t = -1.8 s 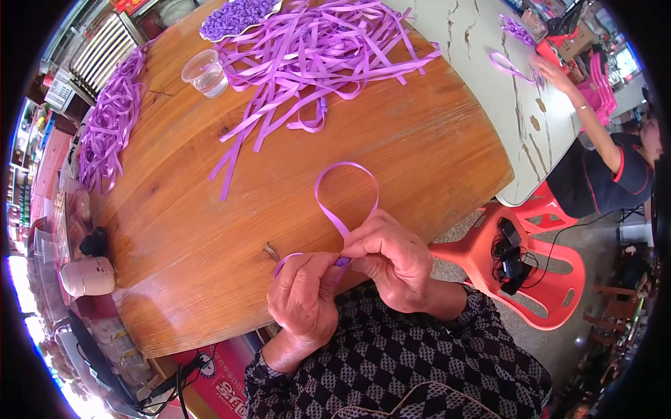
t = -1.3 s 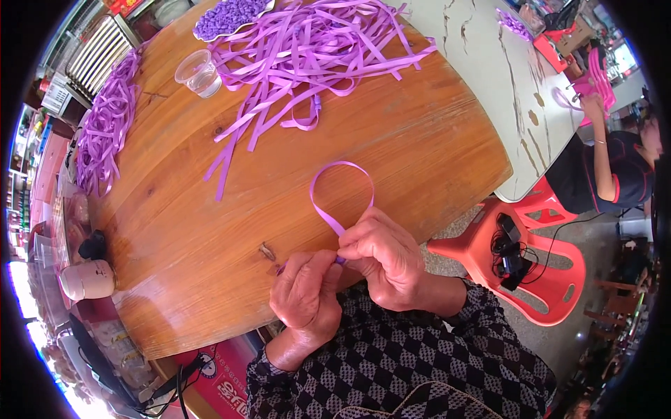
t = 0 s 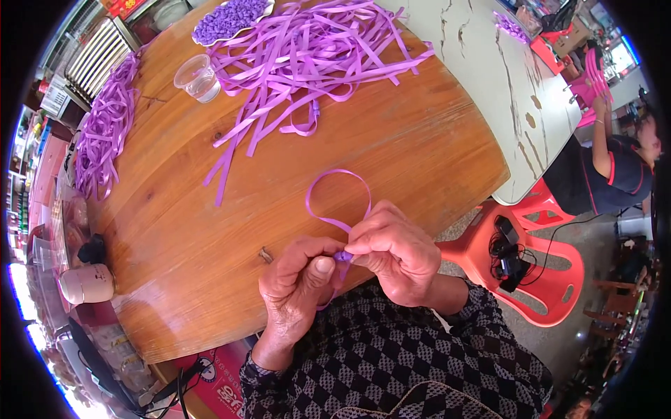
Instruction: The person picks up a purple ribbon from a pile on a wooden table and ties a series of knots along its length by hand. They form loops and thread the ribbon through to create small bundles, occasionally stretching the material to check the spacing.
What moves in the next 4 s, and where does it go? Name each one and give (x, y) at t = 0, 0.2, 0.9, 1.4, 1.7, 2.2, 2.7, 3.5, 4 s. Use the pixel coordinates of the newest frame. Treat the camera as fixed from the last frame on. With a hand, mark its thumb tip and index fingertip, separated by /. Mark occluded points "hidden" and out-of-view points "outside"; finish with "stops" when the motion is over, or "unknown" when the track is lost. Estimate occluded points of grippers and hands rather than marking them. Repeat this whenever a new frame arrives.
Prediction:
purple ribbon loop with clasp: (345, 227) (345, 228) (342, 235) (347, 241) (348, 241) (347, 239) (347, 254) (345, 246) (344, 257)
left hand: (334, 260)/(338, 249) (329, 256)/(335, 252) (333, 264)/(338, 260) (345, 272)/(337, 268) (342, 269)/(337, 266) (346, 274)/(340, 260) (349, 275)/(339, 269) (337, 259)/(351, 262) (332, 258)/(342, 265)
right hand: (347, 260)/(354, 247) (345, 262)/(348, 250) (345, 266)/(348, 248) (349, 264)/(357, 263) (350, 264)/(357, 260) (350, 271)/(354, 255) (350, 278)/(360, 266) (353, 256)/(359, 249) (345, 278)/(345, 251)

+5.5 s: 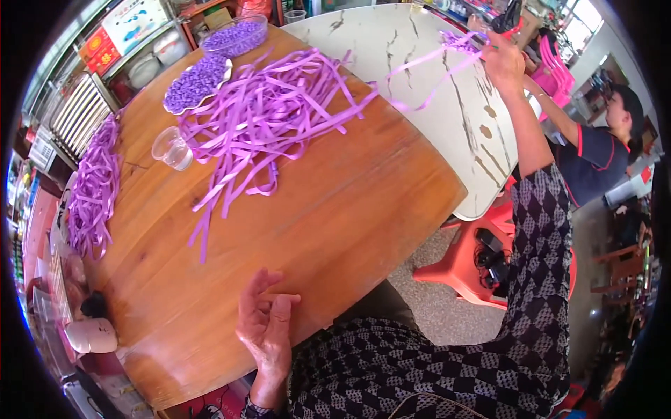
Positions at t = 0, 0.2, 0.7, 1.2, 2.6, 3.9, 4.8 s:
purple ribbon loop with clasp: (446, 75) (426, 109) stops
purple ribbon strip with clasp: (274, 170) (274, 170) (271, 179) (262, 269) (209, 314) (234, 333) (234, 336)
left hand: (283, 297)/(261, 271) (279, 294)/(264, 273) (283, 295)/(280, 281) (286, 306)/(268, 282) (190, 317)/(175, 301) (309, 320)/(304, 311) (284, 297)/(304, 310)
right hand: (475, 47)/(478, 36) (402, 95)/(394, 86) (290, 182)/(279, 187) (298, 295)/(290, 292) (323, 280)/(322, 272) (300, 297)/(296, 292) (309, 307)/(303, 292)

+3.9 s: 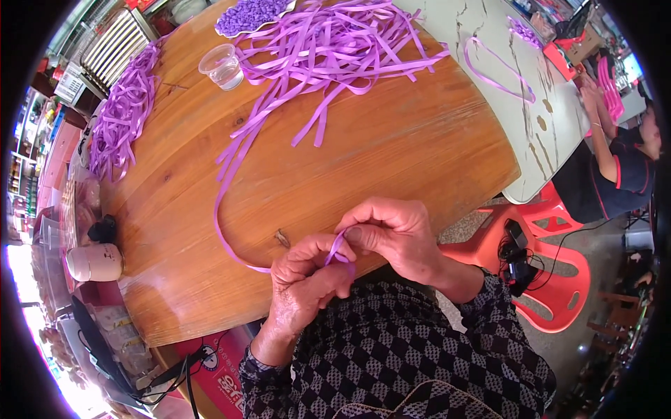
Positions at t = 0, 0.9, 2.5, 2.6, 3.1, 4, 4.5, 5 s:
purple ribbon strip with clasp: (262, 269) (263, 272) (237, 271) (239, 274) (232, 264) stops
left hand: (350, 267)/(347, 256) (329, 235)/(346, 255) (302, 233)/(286, 205) (339, 253)/(335, 219) (346, 248)/(347, 239) (346, 258)/(349, 249) (358, 270)/(352, 244) (353, 262)/(350, 251)
right hand: (347, 238)/(343, 232) (352, 253)/(349, 234) (377, 234)/(380, 231) (377, 232)/(378, 228) (370, 228)/(371, 224) (365, 253)/(367, 239) (361, 262)/(363, 247) (368, 264)/(370, 242)

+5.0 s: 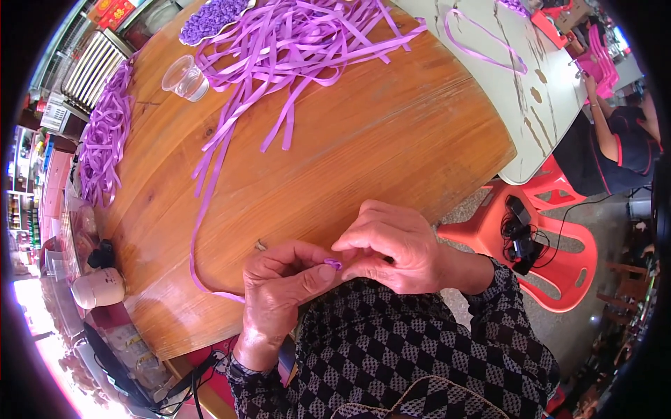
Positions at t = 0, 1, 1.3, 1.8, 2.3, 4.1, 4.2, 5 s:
left hand: (332, 269)/(329, 258) (345, 263)/(346, 254) (337, 267)/(338, 260) (341, 266)/(338, 257) (341, 268)/(333, 257) (337, 257)/(338, 254) (337, 257)/(337, 254) (331, 265)/(327, 263)
right hand: (350, 269)/(346, 249) (351, 273)/(350, 256) (349, 273)/(345, 253) (363, 257)/(362, 249) (367, 255)/(367, 253) (357, 256)/(355, 243) (355, 256)/(353, 240) (352, 279)/(354, 255)

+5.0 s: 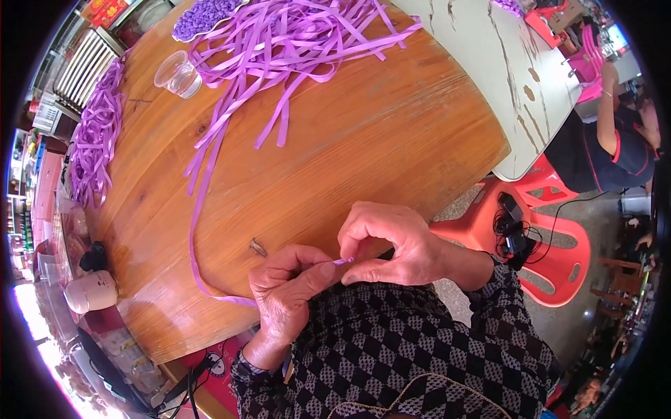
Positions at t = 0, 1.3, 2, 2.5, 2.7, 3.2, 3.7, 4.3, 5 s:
purple ribbon strip with clasp: (209, 293) (202, 267) (175, 273) (191, 234) (198, 232) (202, 249) (209, 245) (207, 250) (215, 260)
left hand: (328, 265)/(324, 263) (91, 291)/(95, 286) (320, 261)/(303, 221) (253, 244)/(265, 228) (295, 248)/(297, 221) (321, 269)/(296, 240) (325, 273)/(303, 236) (317, 272)/(317, 263) (298, 259)/(306, 251)
right hand: (350, 279)/(351, 254) (280, 253)/(279, 250) (318, 245)/(322, 237) (348, 225)/(339, 220) (339, 275)/(319, 269) (322, 250)/(318, 240) (321, 248)/(321, 245) (331, 258)/(320, 239) (340, 258)/(344, 248)

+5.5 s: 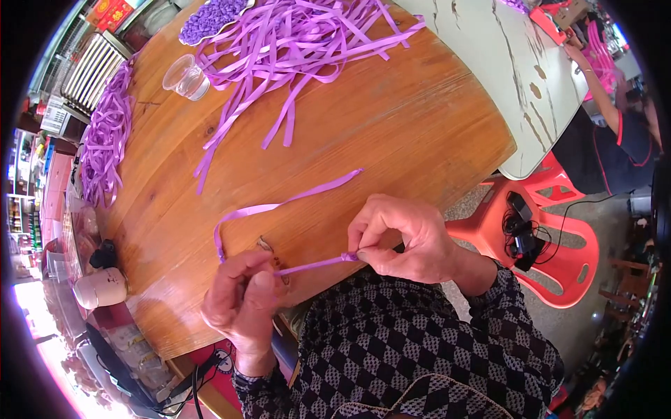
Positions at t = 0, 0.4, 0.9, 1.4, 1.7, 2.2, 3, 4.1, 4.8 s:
left hand: (267, 272)/(257, 253) (341, 273)/(329, 247) (338, 259)/(339, 252) (341, 265)/(344, 260) (337, 267)/(330, 267) (338, 269)/(325, 248) (342, 262)/(341, 255) (334, 255)/(331, 249) (330, 251)/(325, 254)
right hand: (366, 255)/(371, 250) (364, 250)/(368, 252) (362, 244)/(366, 245) (352, 276)/(344, 249) (359, 266)/(363, 251) (356, 268)/(357, 256) (353, 251)/(356, 252) (358, 245)/(356, 242) (362, 247)/(357, 241)

